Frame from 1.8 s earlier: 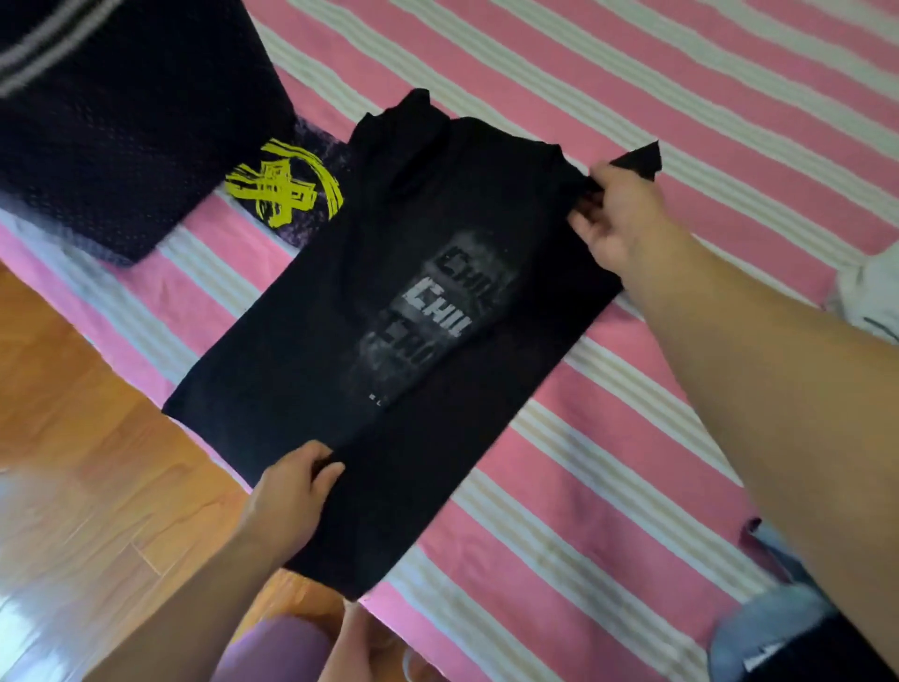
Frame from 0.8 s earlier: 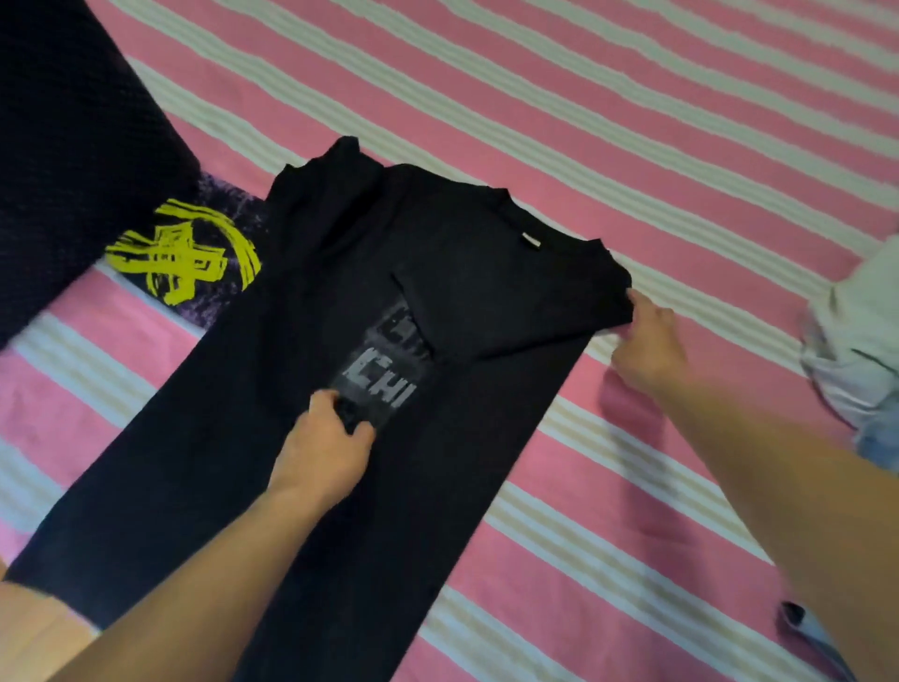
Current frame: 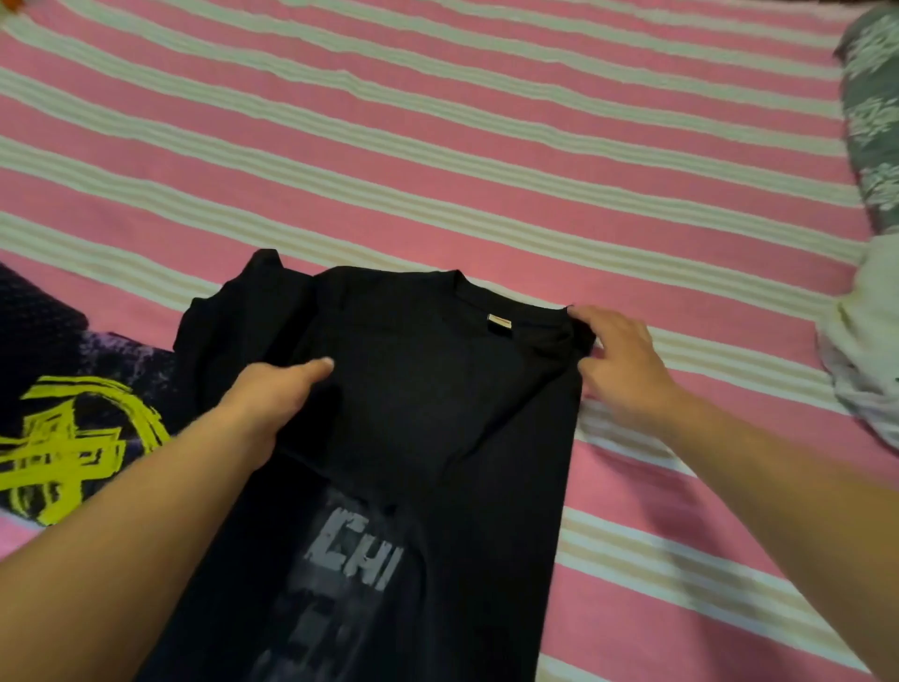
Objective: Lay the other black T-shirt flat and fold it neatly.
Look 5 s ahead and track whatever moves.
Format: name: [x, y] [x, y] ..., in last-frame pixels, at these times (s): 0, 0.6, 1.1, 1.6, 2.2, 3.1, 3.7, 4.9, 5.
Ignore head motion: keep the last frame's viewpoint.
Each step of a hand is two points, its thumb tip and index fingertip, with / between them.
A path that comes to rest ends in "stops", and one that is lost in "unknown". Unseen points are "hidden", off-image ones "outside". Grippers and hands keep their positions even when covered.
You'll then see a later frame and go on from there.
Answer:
black T-shirt with grey lettering: [379, 506] [381, 509] [359, 517] [331, 591] [298, 612] [323, 577] [355, 538] [341, 517] [344, 516]
left hand: [343, 357]/[319, 381] [343, 342]/[346, 355] [333, 363]/[315, 383] outside outside [366, 681]/[335, 620] [380, 512]/[379, 510] [398, 525]/[386, 520] [391, 521]/[388, 516]
right hand: [588, 365]/[568, 316] [583, 343]/[599, 332] [472, 413]/[476, 361] [429, 428]/[433, 368] [269, 429]/[305, 360] [570, 465]/[585, 453] [461, 341]/[466, 340] [446, 314]/[437, 312] [443, 309]/[443, 304]

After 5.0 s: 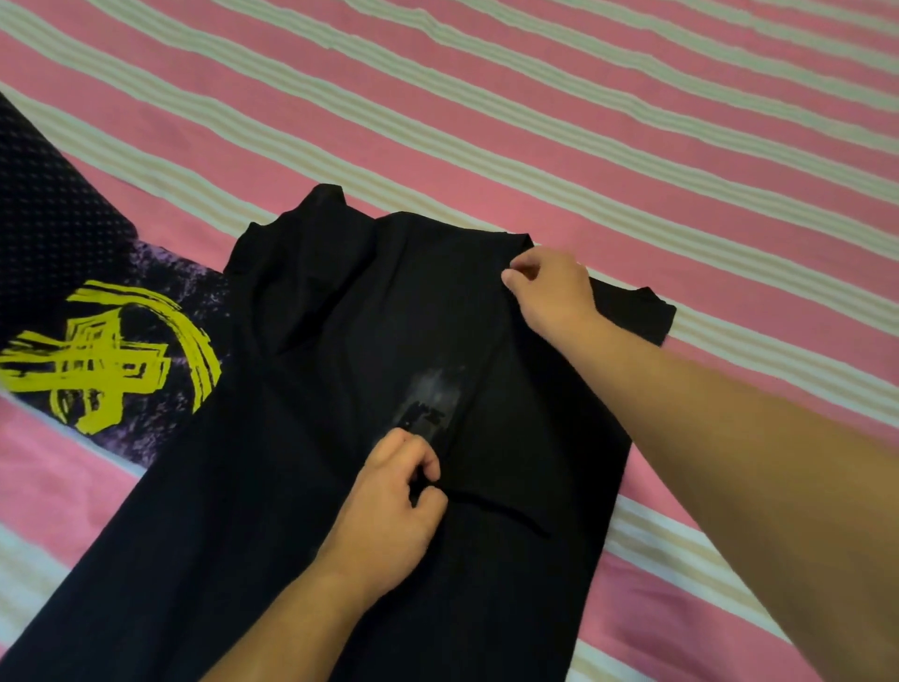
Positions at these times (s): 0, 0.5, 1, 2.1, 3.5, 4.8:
black T-shirt with grey lettering: [386, 471] [385, 472] [361, 486] [361, 588] [491, 575] [545, 472]
left hand: [438, 483]/[438, 477] [530, 500]/[526, 428] [150, 596]/[128, 568] outside outside [562, 292]/[552, 248]
right hand: [510, 271]/[509, 267] [562, 396]/[576, 343] [282, 253]/[299, 241] [527, 436]/[524, 455] [761, 444]/[748, 431] [786, 464]/[782, 451]

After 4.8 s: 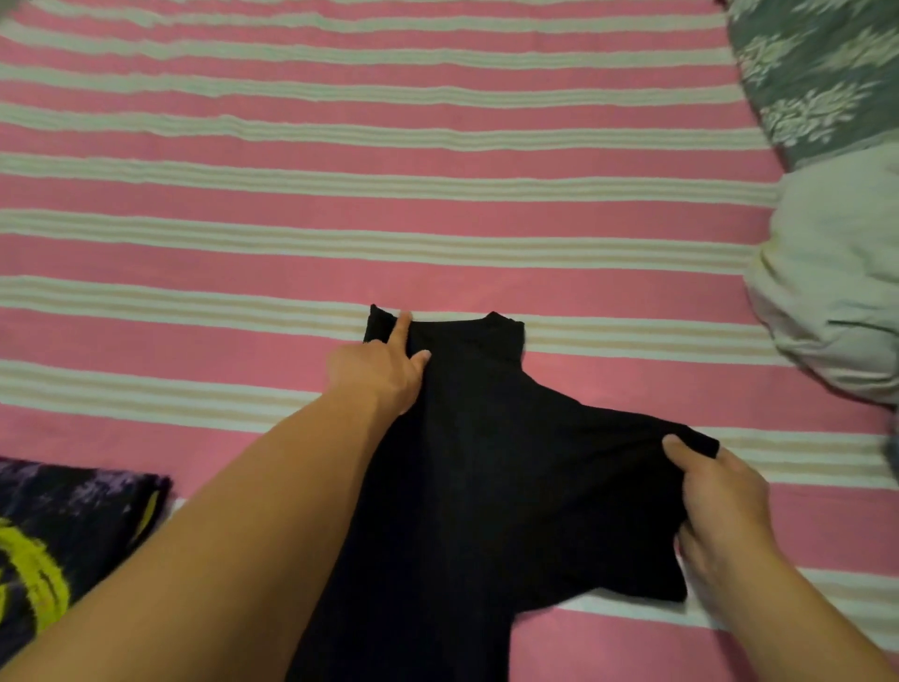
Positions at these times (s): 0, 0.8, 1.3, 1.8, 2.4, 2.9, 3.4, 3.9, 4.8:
black T-shirt with grey lettering: [449, 534] [417, 571] [389, 605] [417, 578] [413, 595] [415, 571] [372, 662] outside outside
left hand: [418, 345]/[398, 304] [516, 539]/[500, 465] [295, 473]/[353, 484] [343, 520]/[368, 511] [430, 526]/[434, 451] [379, 342]/[364, 352] [307, 415]/[313, 388] outside/[269, 656] outside
right hand: [663, 441]/[657, 429] [623, 502]/[630, 504] [329, 475]/[367, 451] [482, 385]/[494, 375] [450, 450]/[455, 389] [518, 337]/[525, 353] [506, 410]/[510, 391] outside outside

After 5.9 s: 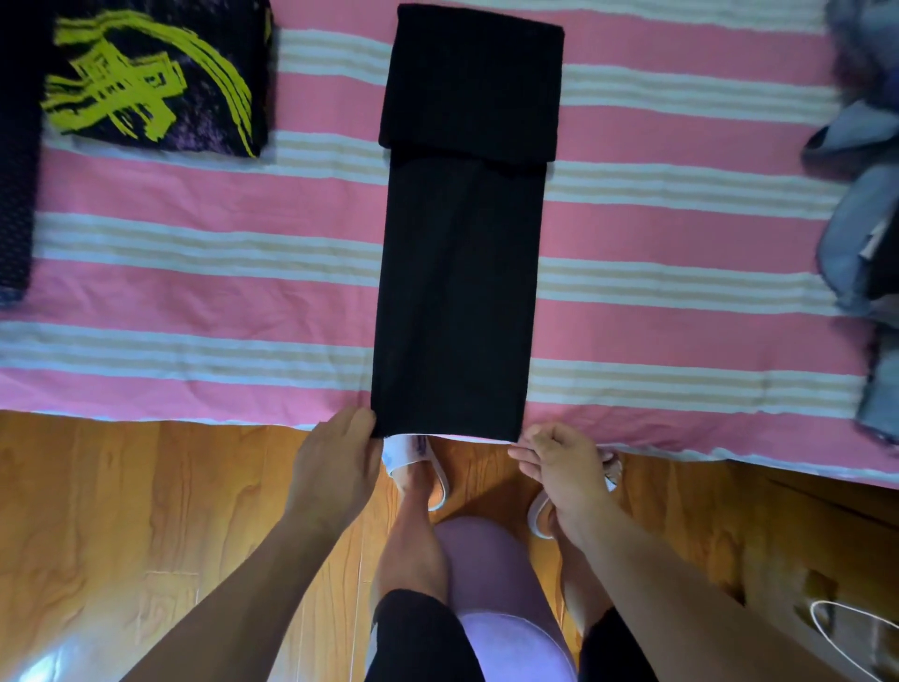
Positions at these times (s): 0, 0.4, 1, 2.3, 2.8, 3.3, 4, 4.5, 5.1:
black T-shirt with grey lettering: [466, 232] [467, 234] [465, 226] [472, 251] [475, 233] [474, 240] [469, 235] [473, 119] [487, 144]
left hand: [372, 436]/[372, 435] [362, 446]/[365, 448] [405, 397]/[390, 355] [414, 410]/[433, 390] [396, 278]/[403, 286] [419, 289]/[414, 299] [424, 387]/[455, 303] [394, 122]/[406, 134] [480, 139]/[466, 93]
right hand: [535, 429]/[523, 438] [521, 431]/[515, 440] [494, 388]/[517, 374] [547, 403]/[527, 389] [538, 294]/[536, 298] [532, 278]/[536, 299] [496, 378]/[500, 291] [571, 124]/[571, 109] [550, 104]/[571, 80]

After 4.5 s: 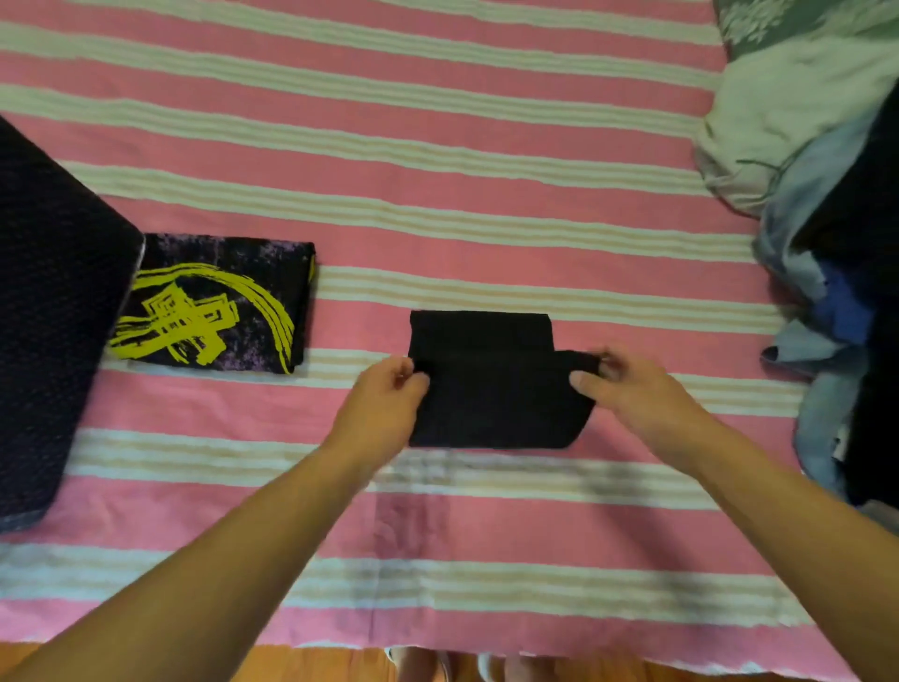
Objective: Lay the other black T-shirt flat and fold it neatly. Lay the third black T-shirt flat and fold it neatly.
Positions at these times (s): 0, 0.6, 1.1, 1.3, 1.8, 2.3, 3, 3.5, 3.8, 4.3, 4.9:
black T-shirt with grey lettering: [492, 387] [491, 370] [487, 370] [483, 364] [210, 284] [220, 298] [195, 286] stops
plain black T-shirt: [864, 225] [864, 225] [864, 225] [864, 225] [864, 225] [864, 225] [864, 225] [864, 225] [864, 225] outside [883, 368]
left hand: [421, 373]/[431, 384] [488, 356]/[475, 317] [452, 350]/[445, 312] [432, 327]/[433, 304] [121, 243]/[125, 204] [245, 292]/[239, 252] [860, 378]/[827, 388] outside outside unknown
right hand: [570, 377]/[569, 365] [545, 327]/[561, 308] [522, 357]/[540, 315] [516, 349]/[518, 321] [259, 270]/[250, 235] [257, 311]/[273, 268] outside outside outside unknown

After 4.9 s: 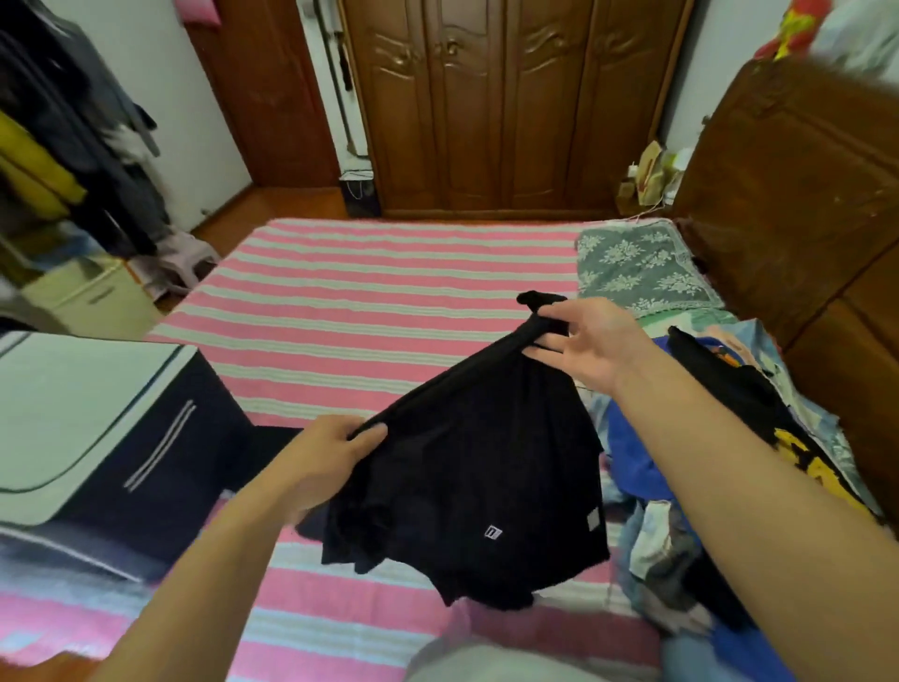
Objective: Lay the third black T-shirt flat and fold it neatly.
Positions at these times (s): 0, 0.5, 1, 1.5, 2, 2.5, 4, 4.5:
plain black T-shirt: [478, 471] [401, 508] [403, 530] [401, 522] [407, 520] [395, 538] [397, 443] [401, 517]
left hand: [391, 421]/[396, 445] [370, 411]/[390, 418] [349, 432]/[362, 367] [333, 451]/[319, 446] [305, 441]/[308, 417] [304, 423]/[317, 431] [163, 324]/[171, 304] [182, 523]/[198, 513]
right hand: [544, 318]/[535, 307] [373, 445]/[392, 423] [386, 400]/[352, 398] [360, 403]/[353, 405] [384, 431]/[381, 429] [388, 513]/[376, 495] [556, 399]/[559, 389] [580, 505]/[574, 479]

